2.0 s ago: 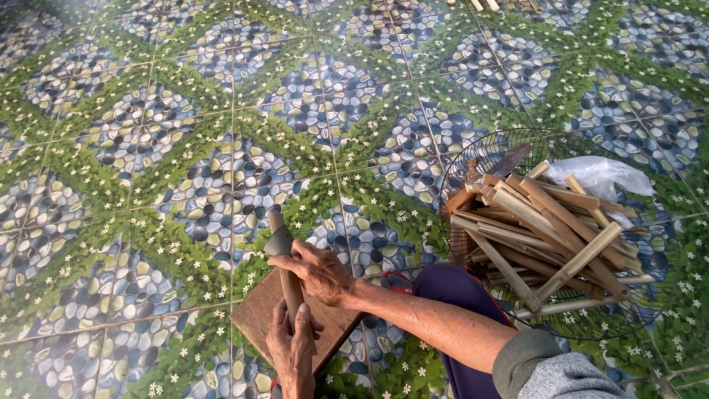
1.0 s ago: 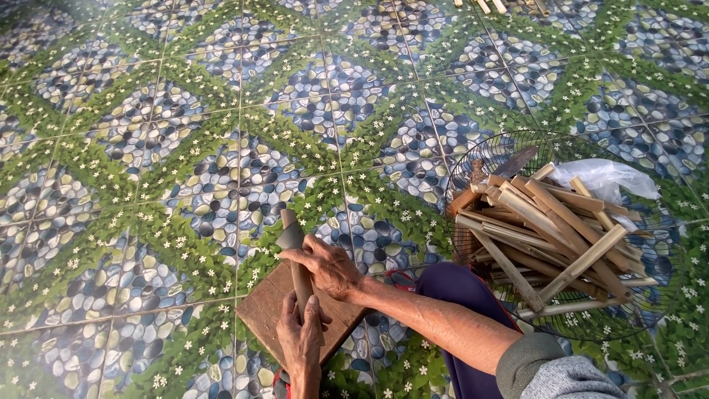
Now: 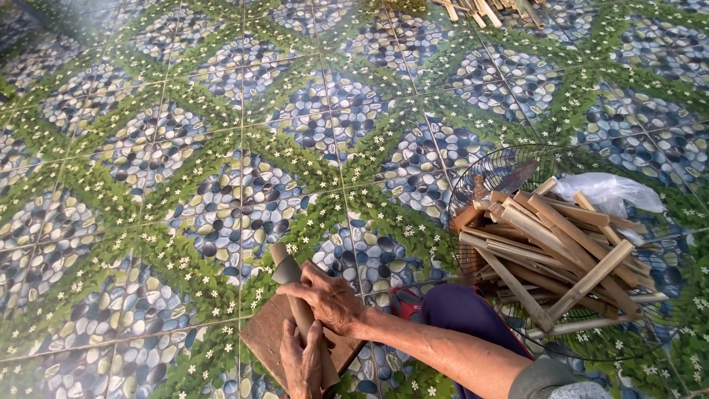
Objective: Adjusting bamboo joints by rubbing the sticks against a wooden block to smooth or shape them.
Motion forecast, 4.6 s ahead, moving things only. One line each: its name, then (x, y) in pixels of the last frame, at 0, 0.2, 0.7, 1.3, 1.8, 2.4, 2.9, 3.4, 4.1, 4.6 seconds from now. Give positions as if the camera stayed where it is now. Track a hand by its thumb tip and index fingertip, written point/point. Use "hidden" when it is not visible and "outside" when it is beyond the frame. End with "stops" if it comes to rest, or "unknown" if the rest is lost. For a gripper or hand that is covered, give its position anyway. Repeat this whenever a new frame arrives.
brown bamboo tube: (304, 315) (303, 318) (297, 321) (294, 328) stops
grey sandpaper piece: (287, 272) (287, 273) (282, 279) (279, 288) stops
left hand: (317, 324)/(311, 322) (312, 320)/(312, 321) (303, 322)/(310, 319) stops
right hand: (302, 302)/(281, 291) (299, 306)/(279, 292) (291, 312)/(275, 298) (287, 331)/(271, 310) (285, 329)/(268, 312) stops

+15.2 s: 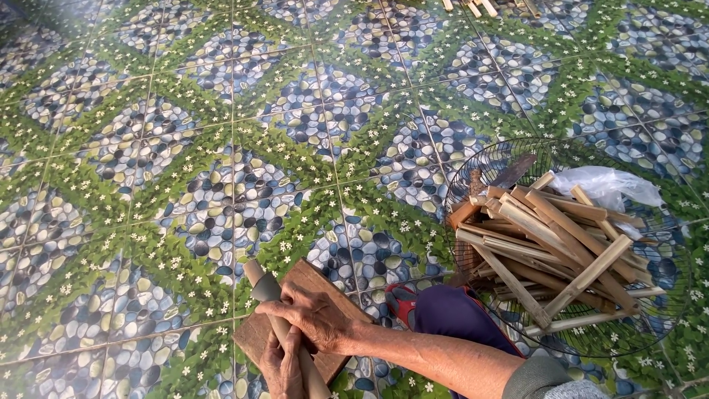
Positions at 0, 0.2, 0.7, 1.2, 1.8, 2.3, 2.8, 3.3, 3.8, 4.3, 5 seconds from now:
right hand: (282, 330)/(260, 313) (282, 330)/(260, 312) (282, 328)/(261, 312) (282, 329)/(259, 312) (284, 327)/(262, 311) (294, 325)/(263, 307) (295, 323)/(264, 306) (291, 323)/(264, 307) (287, 325)/(263, 308) (284, 324)/(263, 309) (280, 322)/(264, 310)

